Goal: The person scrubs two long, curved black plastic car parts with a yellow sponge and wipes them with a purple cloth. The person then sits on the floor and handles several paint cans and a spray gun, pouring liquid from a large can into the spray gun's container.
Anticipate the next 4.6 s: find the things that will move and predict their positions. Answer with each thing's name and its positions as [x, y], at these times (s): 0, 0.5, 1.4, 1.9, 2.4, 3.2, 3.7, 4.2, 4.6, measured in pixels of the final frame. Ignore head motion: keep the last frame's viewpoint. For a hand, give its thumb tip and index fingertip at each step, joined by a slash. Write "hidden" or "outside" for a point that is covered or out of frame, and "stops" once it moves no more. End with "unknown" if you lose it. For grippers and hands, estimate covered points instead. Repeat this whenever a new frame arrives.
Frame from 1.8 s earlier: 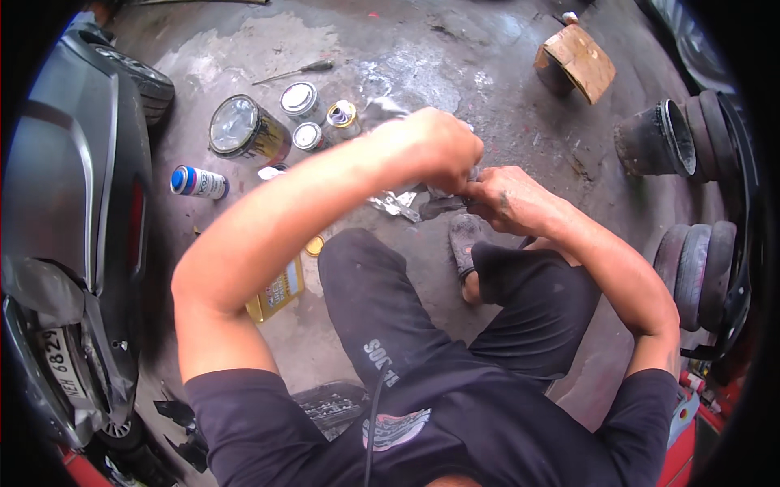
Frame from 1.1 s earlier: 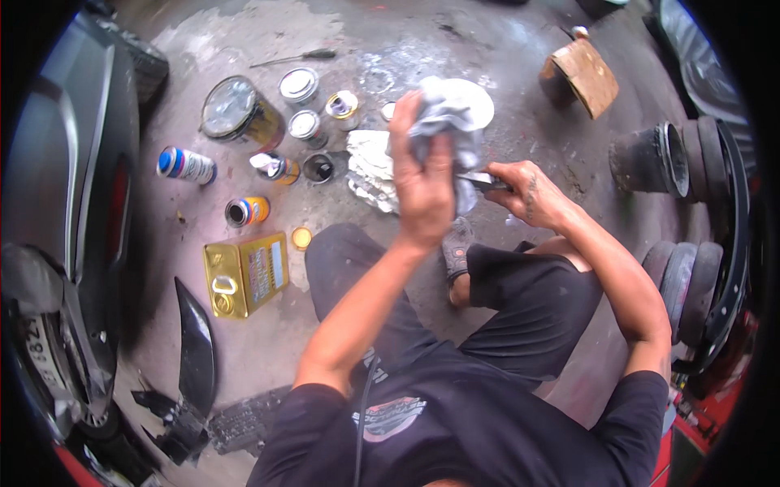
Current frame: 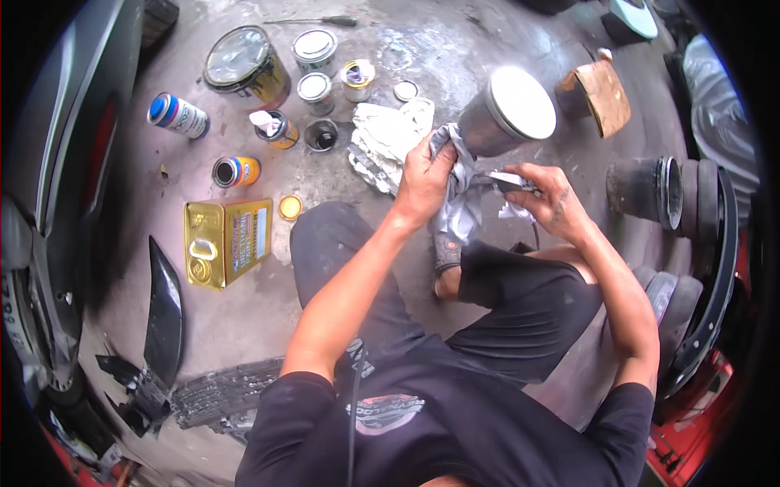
spray gun with metal cup: [485, 149] [470, 155] [459, 183] [459, 172] [461, 173] [471, 193] [470, 201] [400, 209] [374, 207]
round silver spray gun cup lid: [523, 102] [523, 102] [463, 147] [452, 124] [450, 129] [456, 154] [453, 167] [331, 189] [331, 189]
light grey rag: [458, 189] [405, 119] [384, 131] stops
left hand: [456, 140]/[463, 141] [414, 115]/[401, 96] [459, 179]/[457, 118] [449, 163]/[447, 94] [456, 165]/[449, 100] [468, 189]/[456, 137] [458, 201]/[445, 154] [301, 218]/[252, 184] [229, 261]/[177, 236]
right hand: [511, 198]/[503, 172] [506, 197]/[499, 174] [509, 209]/[505, 202] [504, 205]/[496, 187] [501, 206]/[492, 185] [507, 208]/[495, 192] [502, 213]/[486, 198] [442, 219]/[430, 209] [410, 219]/[400, 209]

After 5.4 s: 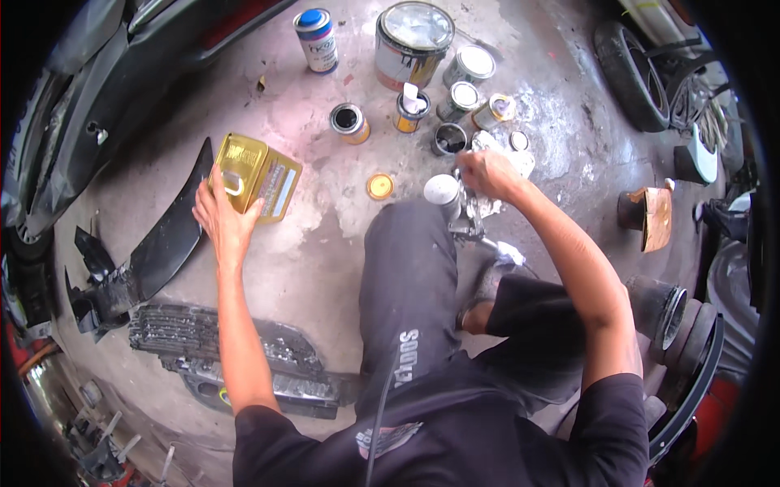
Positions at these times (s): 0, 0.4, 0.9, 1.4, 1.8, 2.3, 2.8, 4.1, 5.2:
white paper paint strainer: [412, 100] [406, 101] [415, 124] [424, 112] [493, 95] [535, 119] hidden hidden hidden
small open tin with dark rim and orange label: [411, 113] [411, 113] [410, 127] [412, 126] [408, 132] [402, 137] [423, 126] stops
large round paint can lid: [416, 27] [416, 27] [416, 27] [416, 27] [416, 27] [416, 27] [416, 27] [446, 16] [526, 99]
left hand: [258, 202]/[218, 165] [255, 199]/[210, 168] [415, 149]/[394, 105] [424, 142]/[410, 109] [422, 150]/[403, 116] [412, 156]/[394, 123] [710, 160]/[709, 110] [391, 43]/[379, 40] [418, 144]/[411, 94]
right hand: [473, 175]/[466, 167] [409, 98]/[402, 84] [415, 118]/[416, 114] [425, 97]/[426, 94] [502, 79]/[498, 78] [545, 115]/[543, 113] [477, 28]/[478, 23] [489, 17]/[493, 18] [495, 34]/[499, 23]

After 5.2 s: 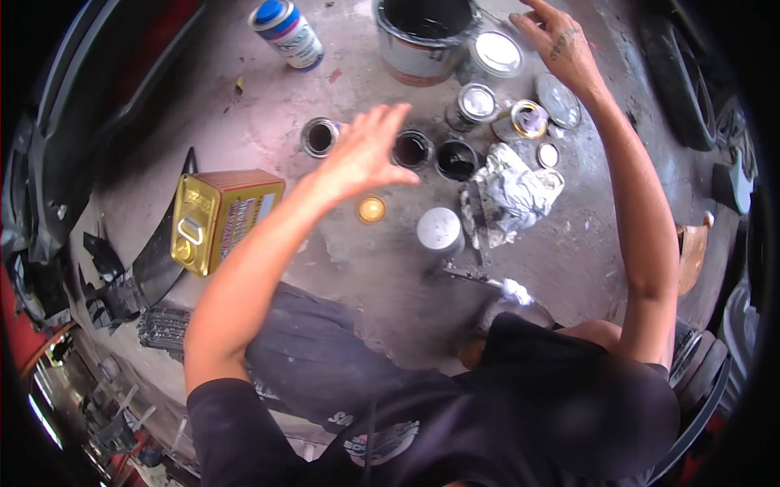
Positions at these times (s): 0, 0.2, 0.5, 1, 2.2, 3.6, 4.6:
small open tin with orange and blue label: [322, 138] [322, 138] [322, 138] [320, 125] [355, 141] [358, 130] [342, 102]
left hand: [406, 170]/[397, 102] [409, 180]/[410, 117] [356, 151]/[345, 92] [328, 145]/[315, 88] [355, 168]/[361, 107] [361, 159]/[359, 92] outside/[368, 4]
right hand: [516, 18]/[523, 3] [492, 8]/[503, 4] [485, 10]/[493, 13] [470, 8]/[482, 10] [419, 164]/[391, 126] [422, 153]/[397, 107] [462, 9]/[469, 28]

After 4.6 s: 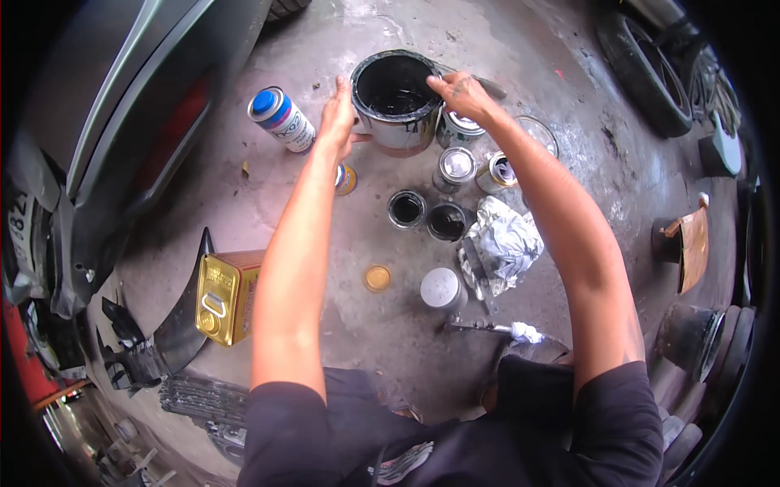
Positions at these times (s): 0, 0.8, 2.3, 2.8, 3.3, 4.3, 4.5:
large paint-stained can: [396, 100] [386, 124] [388, 96] [406, 101] [386, 113] [349, 94] [361, 100]
left hand: [341, 77]/[350, 88] [323, 105]/[353, 115] [351, 60]/[300, 44] [296, 58]/[309, 48] [291, 87]/[297, 59] [220, 111]/[260, 78] [232, 102]/[272, 70]
right hand: [429, 79]/[440, 94] [429, 82]/[410, 99] [458, 38]/[396, 52] [500, 32]/[460, 11] [462, 47]/[423, 45] [458, 47]/[408, 26] [478, 39]/[416, 28]

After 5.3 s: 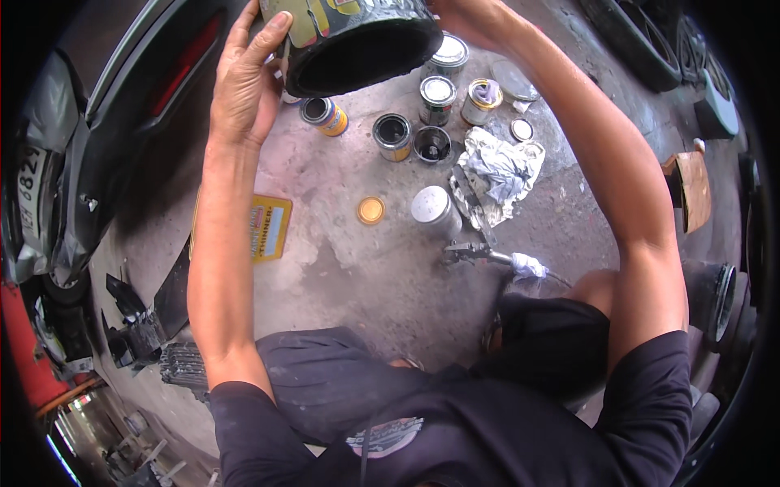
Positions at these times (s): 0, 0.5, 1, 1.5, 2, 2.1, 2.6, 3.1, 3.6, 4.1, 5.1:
large paint-stained can: [353, 37] [362, 39] [363, 42] [354, 39] [349, 37] [349, 37] [360, 46] [360, 54] [359, 61] [363, 62] [372, 63]
left hand: [278, 16]/[267, 3] [295, 4]/outside [293, 9]/outside outside outside outside [286, 17]/outside [296, 26]/[256, 1] [300, 33]/[261, 5] [301, 27]/[261, 8] [320, 38]/outside

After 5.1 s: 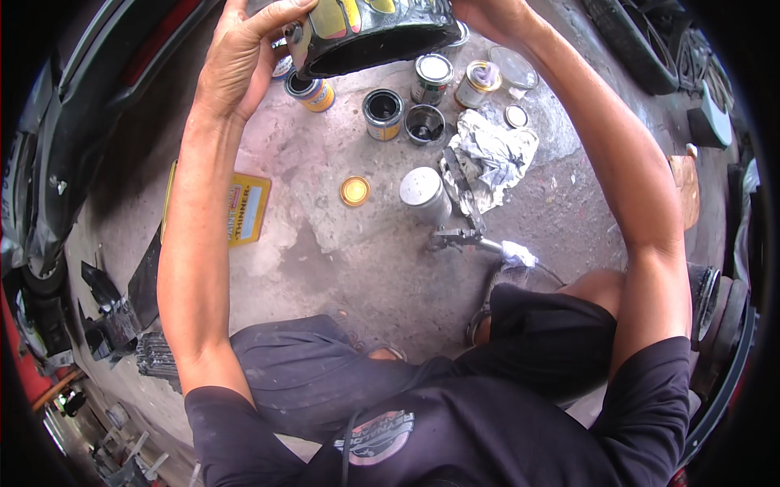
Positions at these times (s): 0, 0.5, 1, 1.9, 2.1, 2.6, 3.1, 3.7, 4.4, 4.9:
large paint-stained can: [373, 29] [377, 34] [379, 36] [374, 37] [373, 39] [372, 38] [371, 41] stops
left hand: outside [320, 11]/outside [332, 4]/outside stops

